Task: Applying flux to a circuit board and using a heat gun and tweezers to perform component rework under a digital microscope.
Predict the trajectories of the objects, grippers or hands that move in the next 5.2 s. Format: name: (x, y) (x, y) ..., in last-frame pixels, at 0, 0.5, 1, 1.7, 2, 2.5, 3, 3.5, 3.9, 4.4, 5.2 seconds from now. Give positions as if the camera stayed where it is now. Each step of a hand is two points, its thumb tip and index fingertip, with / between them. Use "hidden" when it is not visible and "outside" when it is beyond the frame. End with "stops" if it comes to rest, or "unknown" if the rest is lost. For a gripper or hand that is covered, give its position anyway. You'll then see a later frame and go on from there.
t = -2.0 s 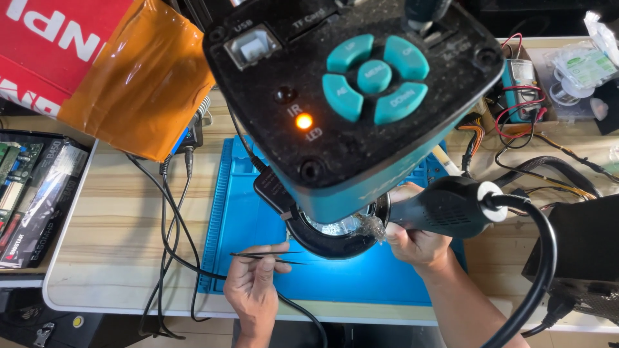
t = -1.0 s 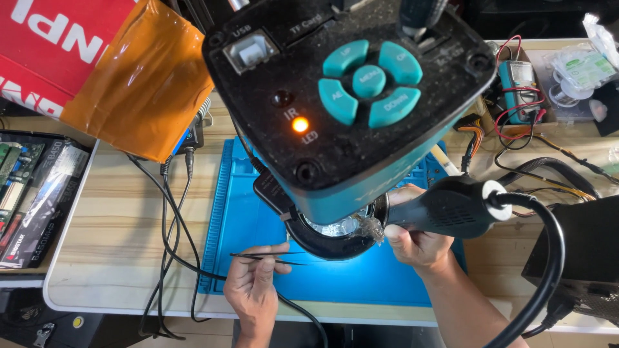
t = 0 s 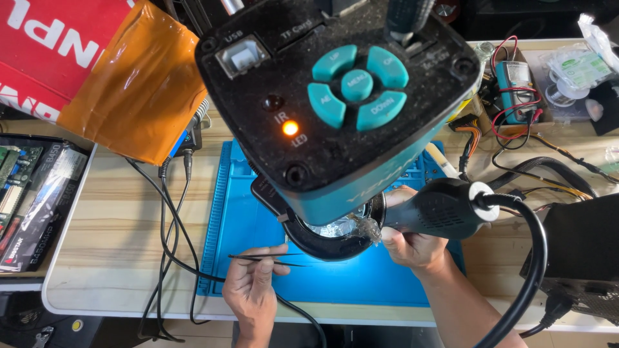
right hand: (384, 234)/(383, 217) (383, 234)/(377, 210) (385, 233)/(382, 211) (383, 239)/(378, 223) (383, 241)/(378, 216) (382, 240)/(379, 227) (384, 238)/(385, 218) (385, 240)/(386, 205) (382, 238)/(382, 217) (382, 238)/(378, 216) (381, 240)/(379, 230)

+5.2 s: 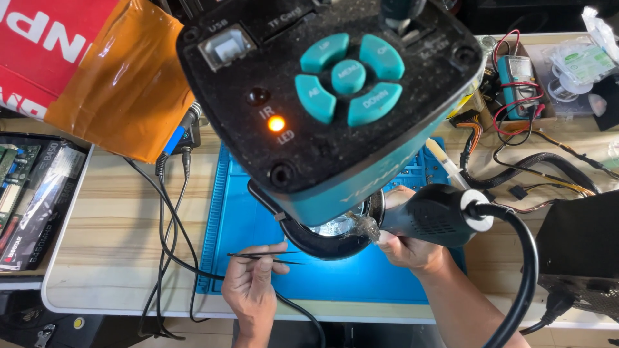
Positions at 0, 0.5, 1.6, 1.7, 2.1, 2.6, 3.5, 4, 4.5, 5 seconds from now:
black tweezers: (262, 256) (262, 256) (267, 259) (268, 259) (268, 258) (271, 249) (283, 250) (281, 244) (284, 247) (286, 249)
left hand: (265, 259)/(268, 249) (266, 259)/(270, 250) (270, 263)/(272, 249) (271, 263)/(272, 249) (278, 261)/(274, 249) (284, 251)/(275, 239) (301, 243)/(294, 242) (299, 232)/(292, 242) (303, 235)/(295, 247) (305, 237)/(298, 249)
right hand: (381, 238)/(378, 228) (382, 236)/(375, 211) (379, 238)/(377, 209) (379, 238)/(375, 211) (379, 240)/(381, 204) (381, 240)/(377, 206) (382, 242)/(380, 206) (384, 241)/(379, 207) (386, 241)/(388, 206) (388, 240)/(389, 207)

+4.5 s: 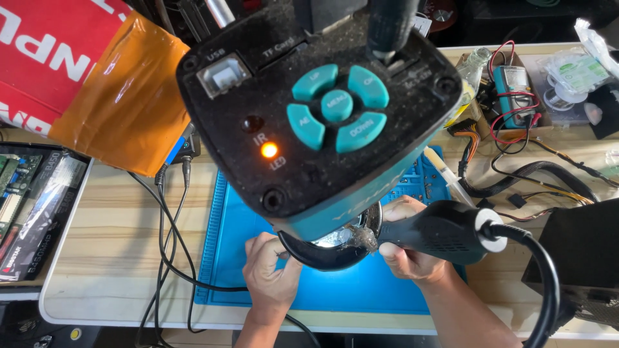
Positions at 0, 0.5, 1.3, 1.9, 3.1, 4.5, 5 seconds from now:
black hot air gun: (435, 233) (436, 233) (439, 227) (438, 222) (439, 225) (450, 227) (446, 227)
left hand: (302, 243)/(294, 255) (304, 245)/(297, 258) (297, 242)/(289, 263) (299, 243)/(293, 254) (296, 243)/(287, 265) (300, 240)/(290, 264) (298, 243)/(285, 268)

